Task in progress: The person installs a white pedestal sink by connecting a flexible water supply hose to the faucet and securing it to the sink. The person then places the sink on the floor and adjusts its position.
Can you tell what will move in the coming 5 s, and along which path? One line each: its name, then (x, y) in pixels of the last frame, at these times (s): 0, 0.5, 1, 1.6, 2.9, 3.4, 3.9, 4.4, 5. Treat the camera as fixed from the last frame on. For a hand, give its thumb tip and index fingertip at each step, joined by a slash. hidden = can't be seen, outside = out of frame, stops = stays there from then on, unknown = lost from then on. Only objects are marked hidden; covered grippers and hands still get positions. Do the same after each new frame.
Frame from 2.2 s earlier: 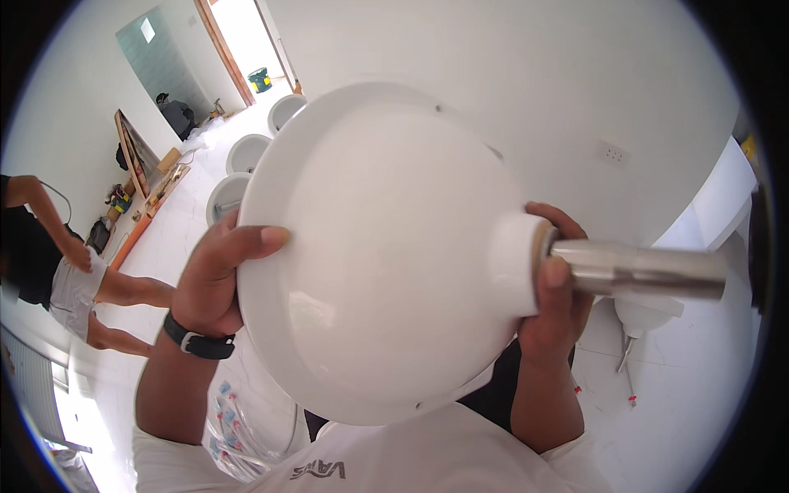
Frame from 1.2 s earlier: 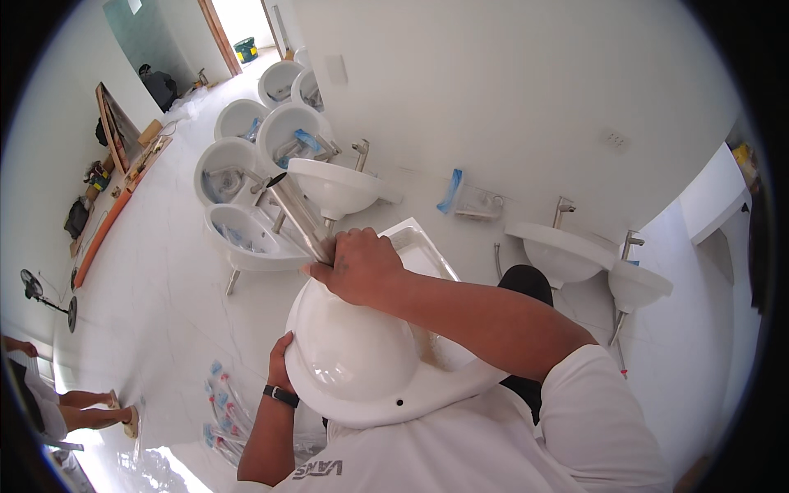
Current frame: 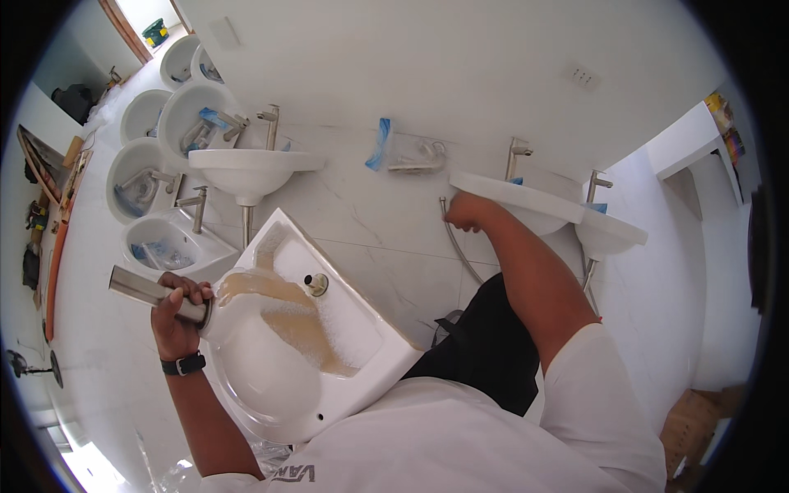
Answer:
white ceramic sink with chrome drain pipe: (296, 335) (294, 312) (283, 328) (278, 342) (294, 336) (287, 340) (291, 342) (292, 340) (296, 345)
braided supply hose with red wing fitting: (464, 256) (452, 266) (333, 205) (147, 313) (194, 237) (174, 274) (168, 255) (173, 253) (175, 253)
left hand: (175, 293)/(181, 294) (190, 278)/(194, 281) (208, 272)/(209, 255) (206, 271)/(207, 234) (178, 242)/(206, 234) (233, 241)/(260, 207) (254, 228)/(271, 223) (246, 220)/(266, 208) (235, 217)/(258, 194)
right hand: (450, 221)/(459, 228) (456, 290)/(462, 282) (387, 207)/(392, 196) (240, 250)/(237, 230) (308, 259)/(312, 252) (306, 274)/(307, 268) (318, 274)/(319, 265) (320, 271)/(319, 260) (320, 279)/(320, 270)

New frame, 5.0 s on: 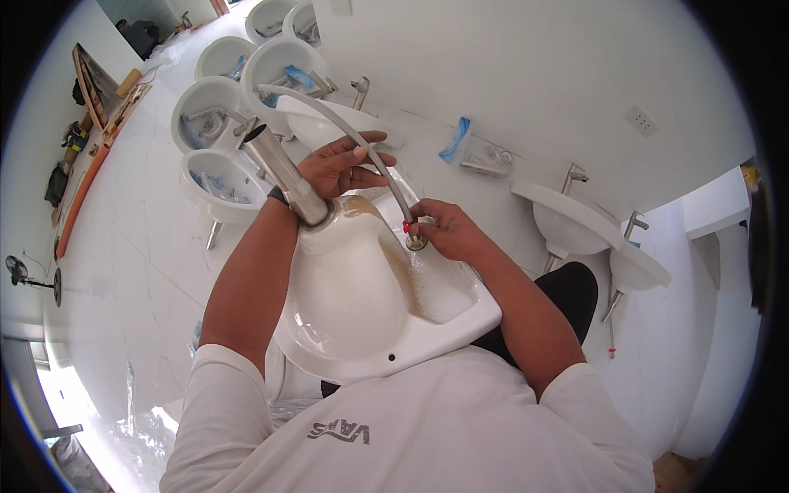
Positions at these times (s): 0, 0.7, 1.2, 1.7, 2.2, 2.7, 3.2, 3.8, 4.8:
right hand: (411, 230)/(410, 223) (418, 228)/(411, 218) (405, 208)/(405, 197) (416, 236)/(410, 223) (411, 239)/(411, 221) (413, 233)/(414, 220) (409, 229)/(413, 214) (414, 232)/(408, 216) (404, 235)/(409, 222)

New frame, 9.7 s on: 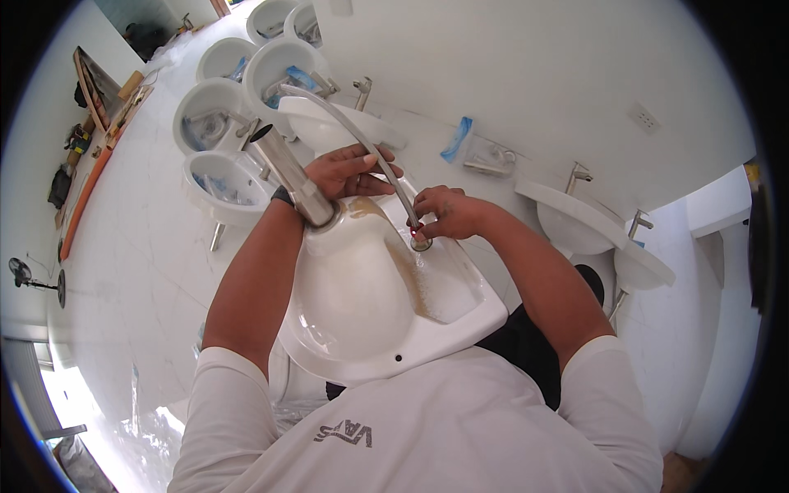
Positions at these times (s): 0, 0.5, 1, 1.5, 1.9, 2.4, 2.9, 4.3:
right hand: (418, 240)/(417, 228) (417, 239)/(429, 228) (413, 243)/(431, 237) (417, 241)/(424, 230) (415, 240)/(431, 236) (433, 243)/(438, 233) (425, 245)/(409, 228) (418, 238)/(435, 231)

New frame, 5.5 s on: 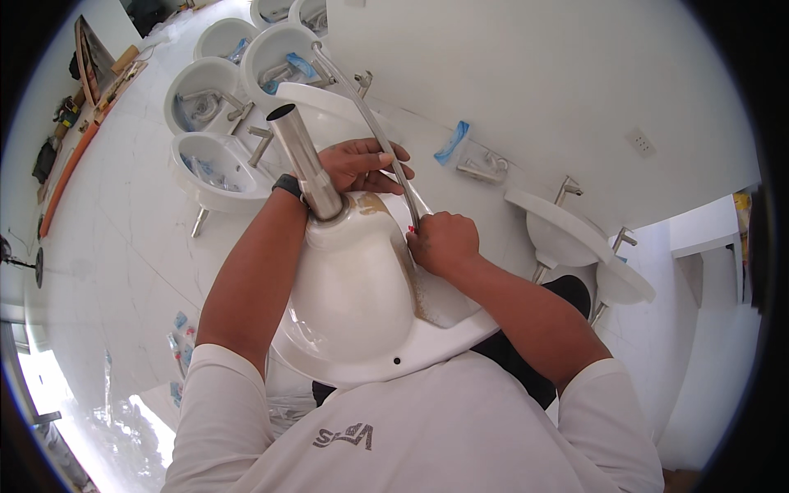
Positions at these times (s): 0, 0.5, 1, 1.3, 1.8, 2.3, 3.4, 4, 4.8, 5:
right hand: (413, 238)/(427, 241) (422, 240)/(415, 223) (424, 243)/(410, 232) (433, 241)/(411, 232) (420, 245)/(401, 232) (422, 245)/(402, 228) (416, 246)/(418, 235) (418, 243)/(421, 230) (412, 241)/(426, 233) (411, 240)/(426, 231)

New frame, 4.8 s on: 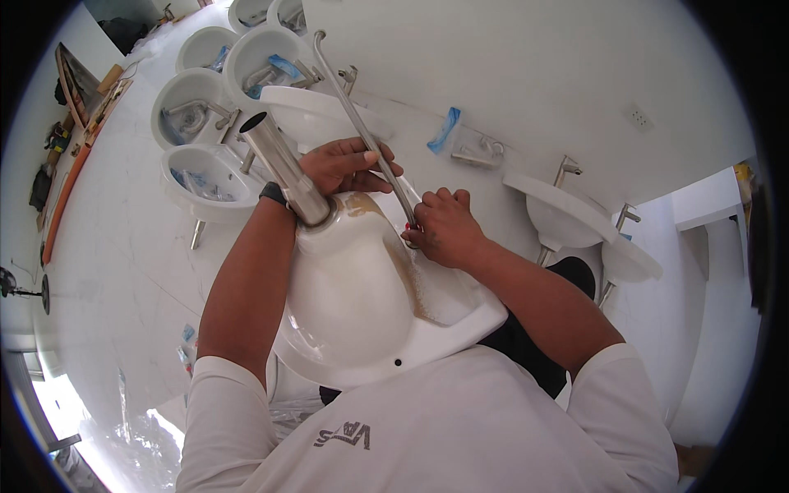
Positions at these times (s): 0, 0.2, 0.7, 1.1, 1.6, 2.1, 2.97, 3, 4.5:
braided supply hose with red wing fitting: (361, 127) (361, 126) (362, 127) (359, 123) (379, 128) (385, 134) (359, 136) (360, 136) (382, 143)
left hand: (376, 152)/(390, 155) (376, 151)/(390, 154) (375, 148)/(389, 153) (374, 150)/(388, 153) (372, 159)/(384, 142) (374, 163)/(385, 141) (361, 148)/(377, 147) (361, 147)/(376, 146) (277, 146)/(332, 180)
right hand: (409, 236)/(422, 226) (407, 235)/(423, 225) (405, 233)/(422, 226) (404, 235)/(421, 224) (391, 172)/(402, 153) (391, 194)/(398, 196) (387, 204)/(393, 200) (386, 203)/(391, 200) (430, 246)/(421, 221)

